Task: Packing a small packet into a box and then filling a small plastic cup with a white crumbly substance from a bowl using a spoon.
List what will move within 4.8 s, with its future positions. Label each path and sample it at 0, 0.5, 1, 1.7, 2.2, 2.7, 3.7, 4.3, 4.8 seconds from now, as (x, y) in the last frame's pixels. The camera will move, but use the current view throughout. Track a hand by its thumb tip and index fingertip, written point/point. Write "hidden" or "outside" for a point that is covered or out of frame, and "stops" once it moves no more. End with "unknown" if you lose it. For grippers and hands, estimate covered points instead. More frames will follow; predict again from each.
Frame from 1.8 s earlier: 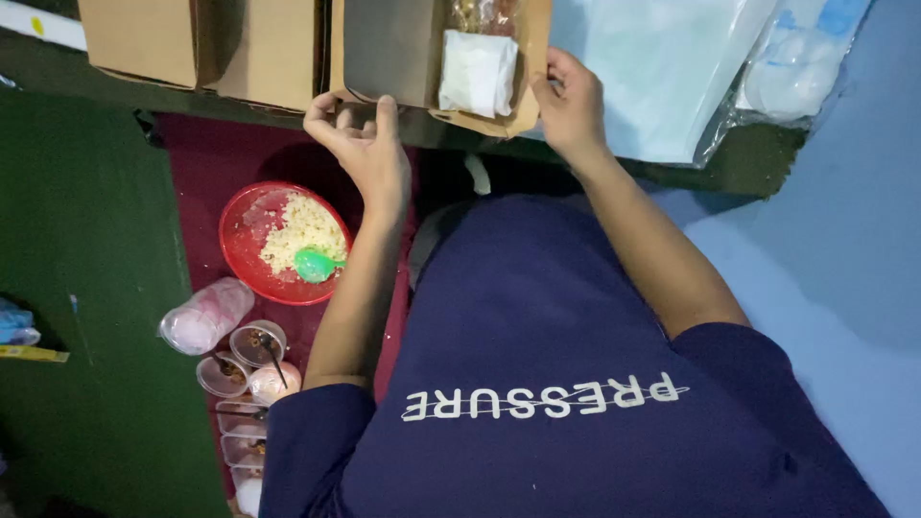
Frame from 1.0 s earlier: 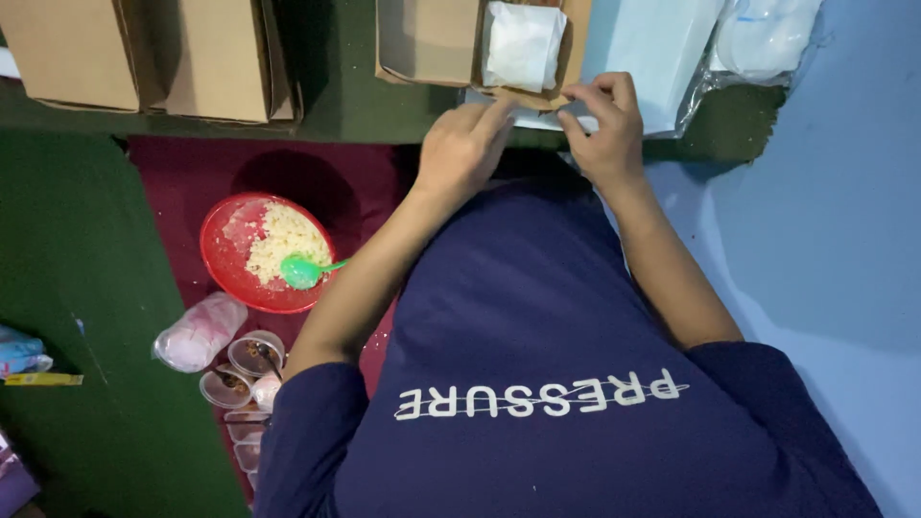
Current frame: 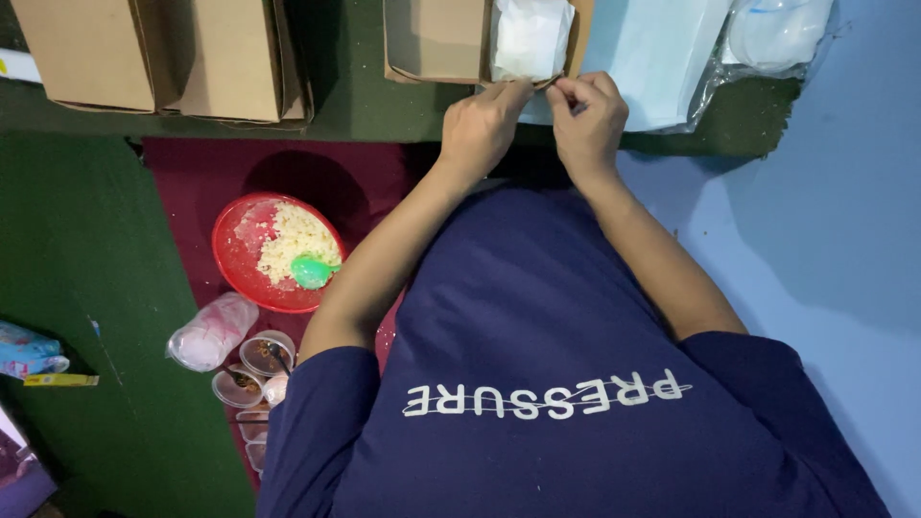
brown cardboard food box: (488, 35) (485, 41) (482, 36) (479, 23) outside outside outside outside outside
left hand: (518, 101)/(524, 93) (513, 110)/(530, 98) (531, 92)/(539, 94) (539, 88)/(546, 76) (520, 89)/(533, 77) (438, 54)/(402, 9) (537, 78)/(571, 42) (545, 83)/(570, 45) (561, 93)/outside
right hand: (554, 86)/(555, 85) (564, 92)/(567, 60) (557, 80)/(559, 76) (557, 83)/(564, 95) (565, 93)/(559, 82) (570, 42)/outside (572, 33)/outside (582, 38)/outside (541, 25)/(542, 1)

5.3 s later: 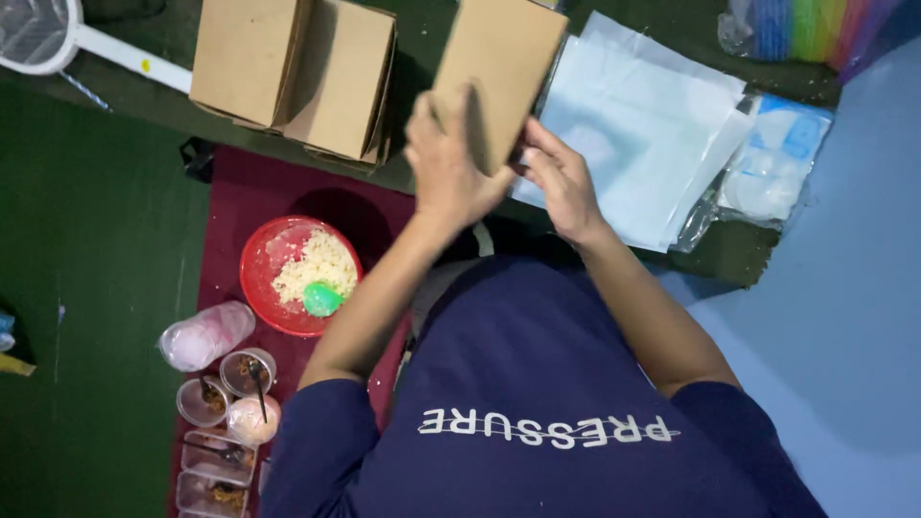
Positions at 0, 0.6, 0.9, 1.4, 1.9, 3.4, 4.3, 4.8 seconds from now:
brown cardboard food box: (495, 75) (346, 61) (339, 67) stops
small clear plastic cup: hidden hidden hidden hidden hidden hidden (377, 287) (357, 341)
left hand: (511, 170)/(465, 84) (380, 130)/(323, 86) (388, 129)/(344, 94) (511, 202)/(516, 176) (415, 173)/(406, 151) (531, 153)/(536, 89) (405, 298)/(342, 300) (385, 348)/(321, 361)
right hand: (529, 151)/(520, 115) (510, 169)/(506, 149) (578, 163)/(591, 134) (649, 184)/(673, 160) (508, 131)/(514, 87) (666, 130)/(657, 130) (381, 284)/(372, 300) (361, 347)/(353, 352)

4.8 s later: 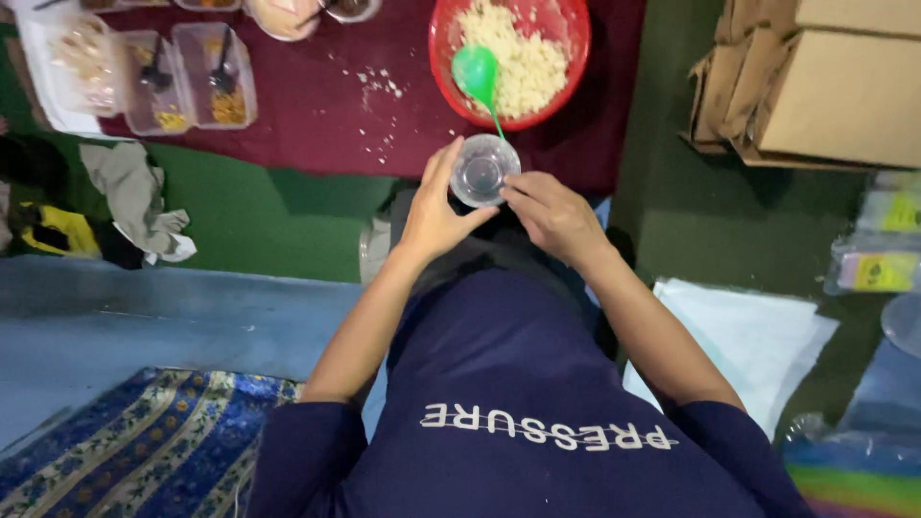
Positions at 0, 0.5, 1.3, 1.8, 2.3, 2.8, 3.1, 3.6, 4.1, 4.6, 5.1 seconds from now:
small clear plastic cup: (485, 170) (422, 142) (389, 114) (387, 105) (387, 105) (387, 105) (387, 105) (387, 105) (387, 105) (374, 109) (320, 111)
red bowl of white crumbly food: (509, 50) (509, 50) (509, 50) (509, 50) (509, 50) (509, 50) (509, 50) (509, 50) (509, 50) (509, 50) (461, 66)
left hand: (495, 212)/(462, 138) (431, 177)/(398, 107) (387, 144)/(345, 86) (344, 154)/(342, 154) (420, 220)/(414, 220) (431, 182)/(430, 188) (420, 160)/(420, 167) (378, 200)/(383, 196) (337, 190)/(329, 173) (381, 158)/(352, 90) (345, 141)/(311, 86)
right hand: (509, 197)/(503, 190) (439, 171)/(431, 158) (403, 132)/(410, 97) (387, 146)/(397, 117) (391, 148)/(396, 118) (406, 135)/(418, 103) (409, 134)/(421, 101) (386, 142)/(398, 110) (390, 149)/(398, 116) (470, 104)/(460, 105) (460, 128)/(464, 119)

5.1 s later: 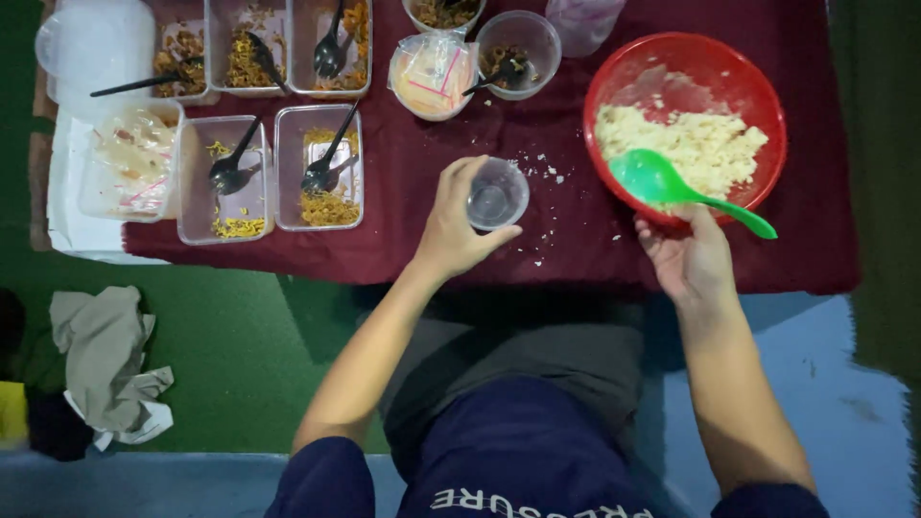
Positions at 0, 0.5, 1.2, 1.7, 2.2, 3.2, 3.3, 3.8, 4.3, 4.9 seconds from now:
small clear plastic cup: (492, 193) (497, 200) (497, 200) (497, 200) (497, 200) (500, 203) (510, 202) (514, 204) stops
red bowl of white crumbly food: (685, 129) (655, 144) (655, 144) (654, 155) (653, 159) (664, 144) stops
green plastic spoon: (672, 187) (672, 187) (645, 198) (653, 134) (617, 168) (636, 158) (634, 156) (539, 177) (556, 183) (528, 200)
left hand: (518, 234)/(486, 159) (517, 233)/(475, 157) (537, 242)/(502, 175) (603, 236)/(553, 172) (609, 228)/(549, 160) (527, 237)/(474, 165) (534, 237)/(483, 163) (535, 243)/(489, 167) (535, 244)/(509, 199) (527, 252)/(487, 173)
right hand: (679, 208)/(668, 201) (639, 266)/(632, 256) (672, 211)/(690, 215) (686, 154)/(695, 127) (634, 191)/(649, 190) (654, 170)/(677, 197) (651, 169)/(658, 193) (572, 207)/(567, 176) (588, 211)/(581, 185) (567, 223)/(554, 204)

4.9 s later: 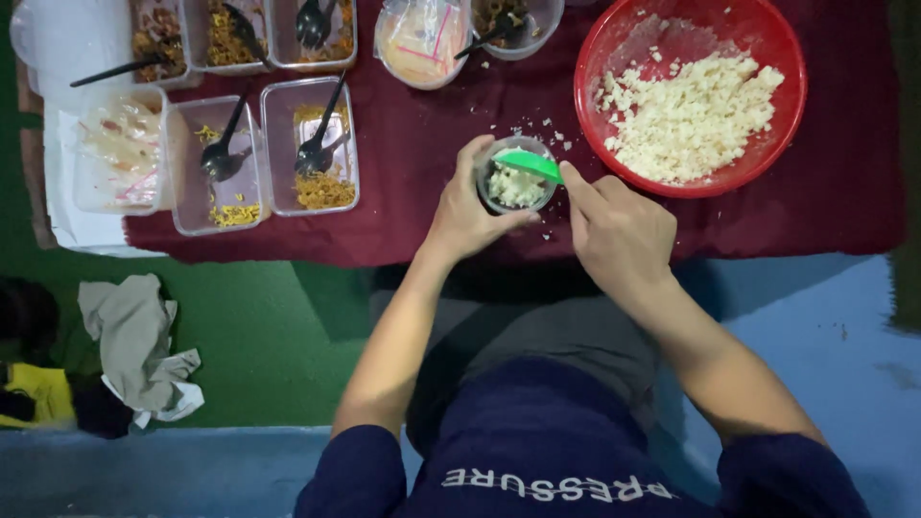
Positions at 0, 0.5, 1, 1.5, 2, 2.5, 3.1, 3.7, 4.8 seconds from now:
right hand: (578, 189)/(563, 169) (580, 202)/(574, 168) (582, 205)/(565, 181) (582, 208)/(558, 189) (582, 210)/(563, 187) (579, 211)/(565, 182) stops

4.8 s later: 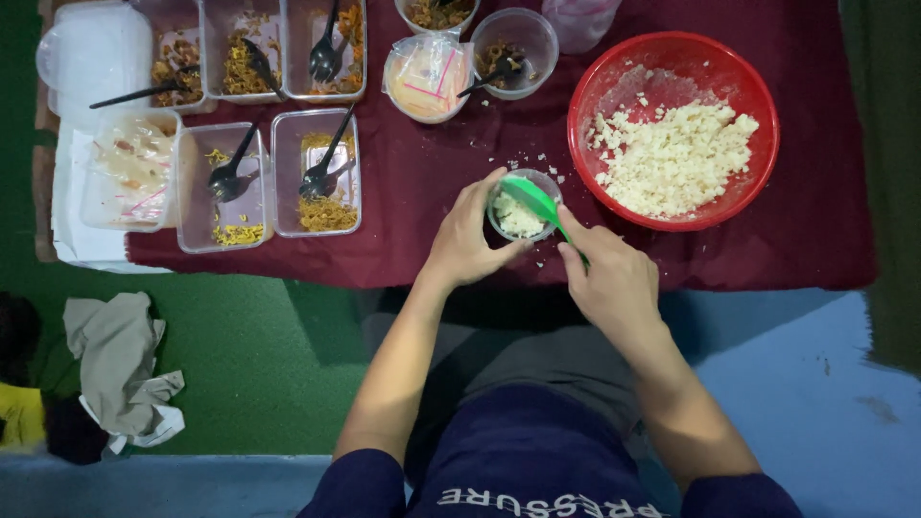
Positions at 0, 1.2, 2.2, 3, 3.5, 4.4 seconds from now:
green plastic spoon: (537, 201) (543, 193) (553, 185) (543, 193) (543, 205) (540, 207)
right hand: (564, 245)/(558, 212) (565, 242)/(567, 206) (572, 233)/(577, 197) (567, 242)/(570, 205) (567, 254)/(569, 213) (562, 254)/(564, 219)

